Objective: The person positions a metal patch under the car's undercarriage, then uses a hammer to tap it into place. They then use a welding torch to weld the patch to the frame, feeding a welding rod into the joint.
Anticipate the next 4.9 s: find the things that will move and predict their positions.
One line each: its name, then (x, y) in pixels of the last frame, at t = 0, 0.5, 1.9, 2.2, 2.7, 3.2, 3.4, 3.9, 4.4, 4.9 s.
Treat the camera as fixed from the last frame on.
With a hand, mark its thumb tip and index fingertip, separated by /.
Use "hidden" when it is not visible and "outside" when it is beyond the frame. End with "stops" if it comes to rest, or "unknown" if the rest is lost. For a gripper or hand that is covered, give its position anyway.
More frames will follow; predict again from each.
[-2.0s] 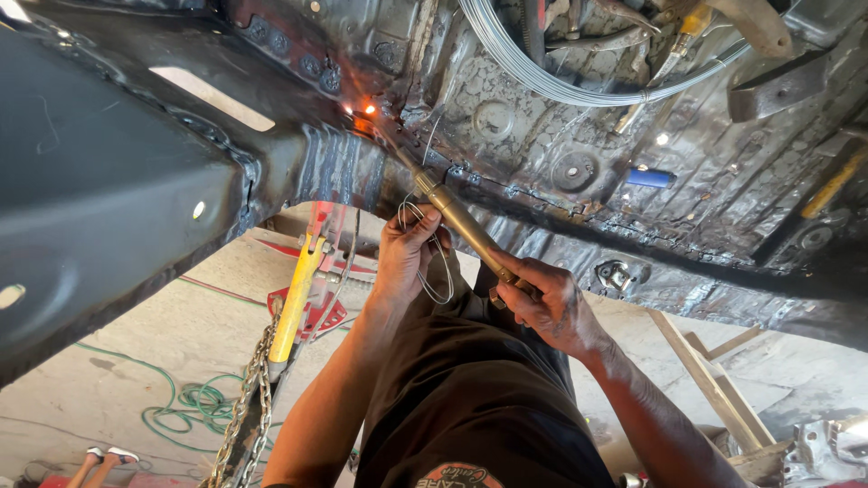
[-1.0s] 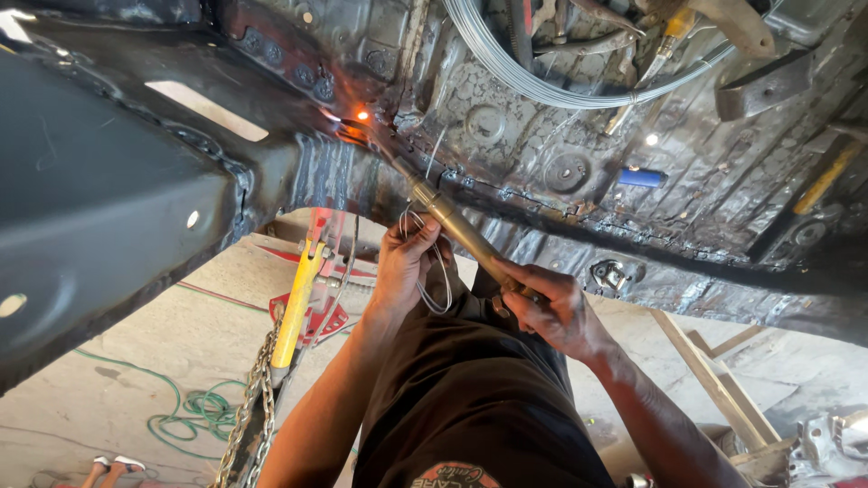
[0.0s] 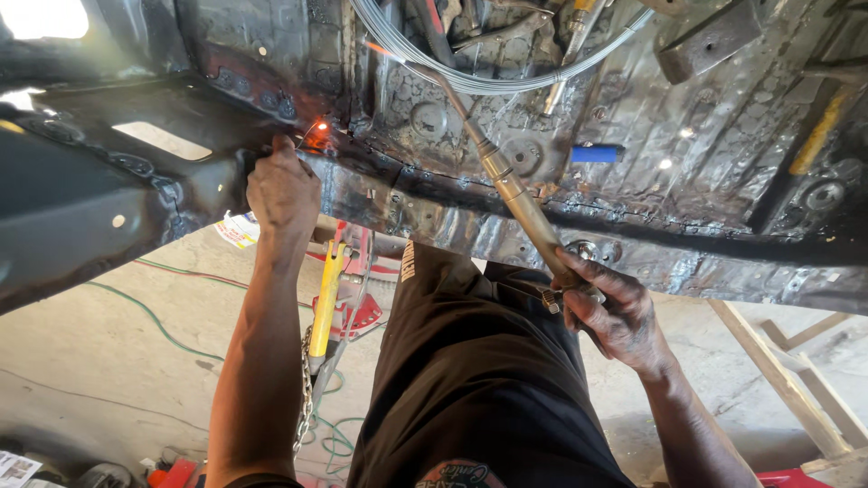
brass welding torch: (515, 198) (525, 199) (452, 219) (447, 220) (453, 212) (451, 210) (447, 208) (449, 205) (438, 208) (466, 205)
thin bent welding wire: (298, 152) (301, 157) (334, 220) (336, 218) (342, 215) (344, 214) (340, 211) (347, 210) (360, 215) (382, 221)
left hand: (298, 162)/(289, 157) (296, 161)/(299, 163) (344, 223)/(337, 207) (345, 209)/(338, 198) (345, 225)/(351, 206) (352, 222)/(354, 205) (350, 220)/(344, 198) (356, 216)/(351, 197) (371, 223)/(376, 225) (390, 229)/(394, 240)
right hand: (572, 301)/(566, 256) (580, 306)/(575, 259) (505, 299)/(494, 262) (504, 299)/(491, 261) (513, 293)/(502, 256) (513, 288)/(502, 253) (508, 283)/(496, 248) (509, 279)/(496, 244) (495, 286)/(484, 248) (535, 291)/(519, 254)

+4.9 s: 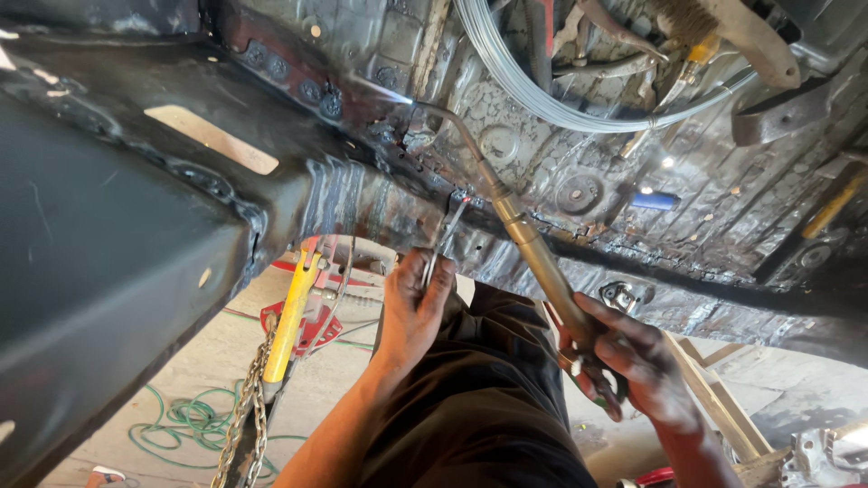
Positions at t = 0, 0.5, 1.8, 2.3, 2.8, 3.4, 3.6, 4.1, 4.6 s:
brass welding torch: (526, 240) (789, 95) (600, 206) (570, 218) (562, 210) (550, 217) (550, 217) (564, 217) (570, 218)
thin bent welding wire: (435, 251) (481, 245) (513, 189) (507, 201) (498, 187) (469, 176) (468, 172) (468, 167) (468, 163)
left hand: (447, 262)/(445, 273) (476, 260)/(489, 259) (515, 193)/(526, 179) (519, 204)/(522, 184) (523, 193)/(517, 193) (499, 181)/(498, 191) (498, 177)/(497, 186) (499, 171)/(498, 178) (499, 168)/(498, 171)
right hand: (610, 342)/(584, 299) (798, 341)/(751, 297) (759, 270)/(709, 245) (693, 285)/(652, 258) (690, 293)/(649, 252) (679, 277)/(638, 239) (684, 278)/(640, 240) (714, 278)/(670, 243) (724, 281)/(681, 240)

